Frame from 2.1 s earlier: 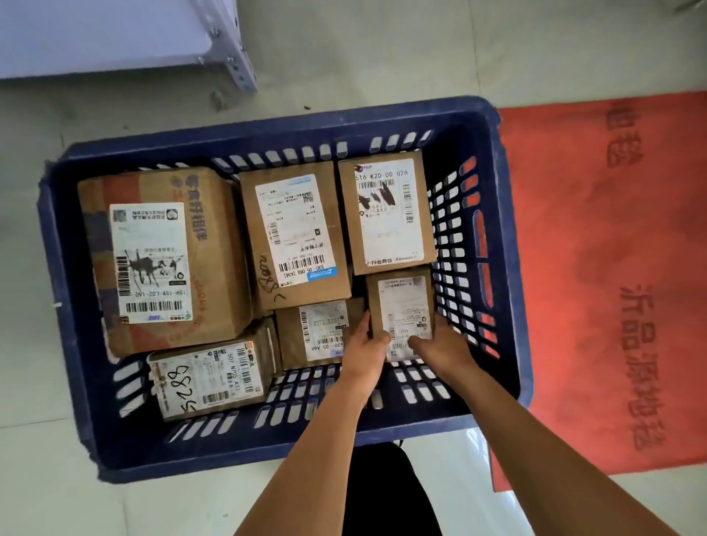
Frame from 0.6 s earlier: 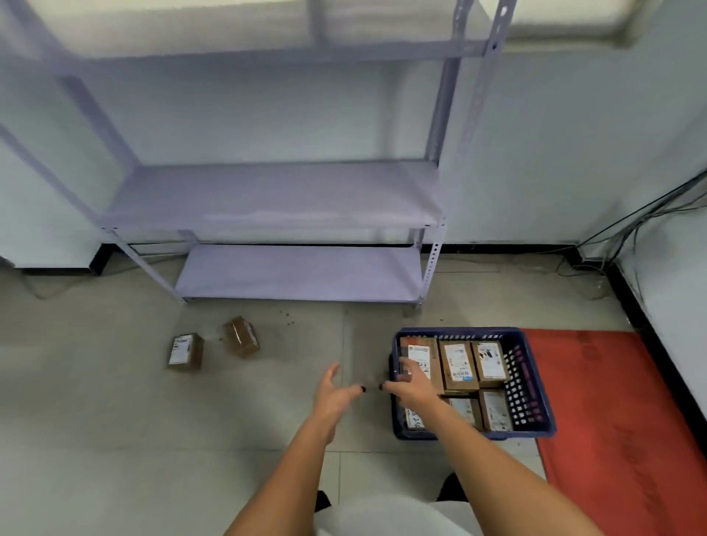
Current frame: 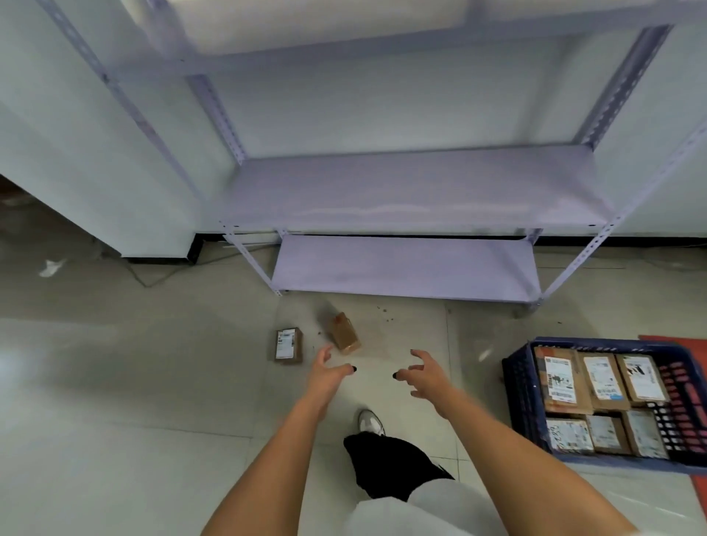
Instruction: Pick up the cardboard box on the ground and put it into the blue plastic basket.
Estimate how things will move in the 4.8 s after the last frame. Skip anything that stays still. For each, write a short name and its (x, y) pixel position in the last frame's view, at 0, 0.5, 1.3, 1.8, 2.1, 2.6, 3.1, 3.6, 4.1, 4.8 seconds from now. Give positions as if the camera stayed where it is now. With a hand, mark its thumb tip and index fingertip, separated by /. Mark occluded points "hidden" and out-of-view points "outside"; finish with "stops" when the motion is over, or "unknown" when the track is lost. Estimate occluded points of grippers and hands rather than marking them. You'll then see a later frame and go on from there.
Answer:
flat cardboard box with white label: (288, 345) (288, 345) (288, 345) (282, 343) (277, 337) (379, 395) (596, 452) outside (681, 434) (612, 429)
left hand: (354, 369)/(337, 346) (258, 319)/(253, 305) (266, 344)/(262, 336) (271, 353)/(269, 343) (257, 348)/(260, 332) (368, 419)/(357, 400) (578, 452)/(579, 420) outside/(696, 419) (675, 435)/(649, 422) (611, 434)/(591, 426)
right hand: (395, 377)/(408, 355) (280, 320)/(301, 302) (275, 343)/(290, 334) (281, 349)/(289, 341) (269, 345)/(284, 337) (381, 424)/(393, 404) (627, 477)/(656, 462) outside outside (635, 440)/(633, 433)

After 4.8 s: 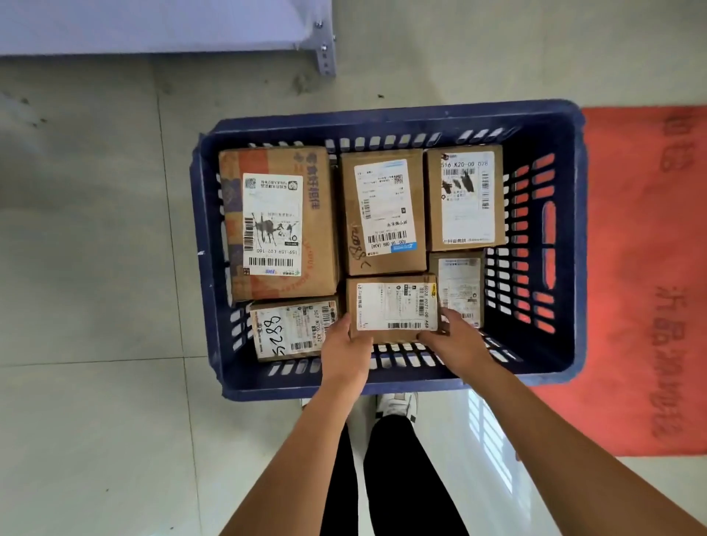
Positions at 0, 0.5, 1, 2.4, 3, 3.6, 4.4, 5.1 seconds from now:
left hand: (368, 328)/(351, 309) (355, 334)/(342, 314) outside unknown

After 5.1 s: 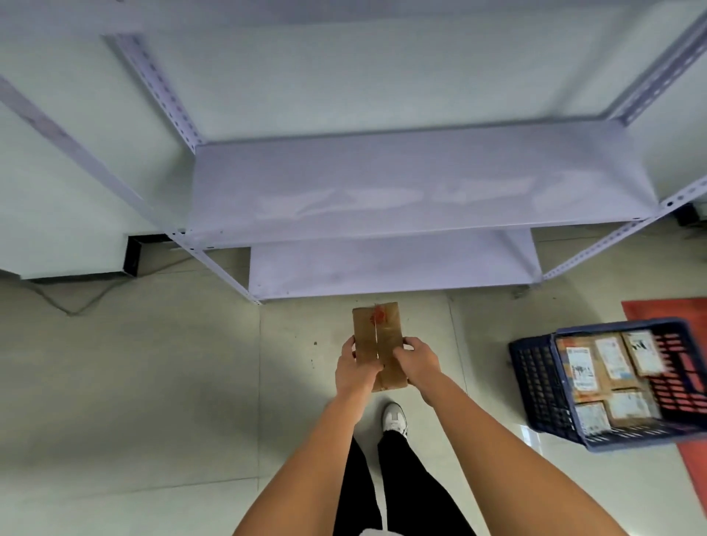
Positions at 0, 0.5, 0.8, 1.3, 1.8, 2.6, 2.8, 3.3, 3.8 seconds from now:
taped cardboard box with red mark: (379, 346) (400, 345) (481, 349) (611, 369) outside outside outside (679, 399) (656, 397)
left hand: (379, 363)/(356, 334) (430, 363)/(386, 348) (515, 373)/(477, 359) (632, 411)/(626, 382) outside outside outside (692, 400)/(664, 388) (679, 400)/(649, 387)
right hand: (398, 348)/(400, 335) (430, 351)/(421, 339) (516, 367)/(511, 331) (681, 410)/(656, 370) outside outside outside outside/(697, 385) (678, 398)/(669, 388)

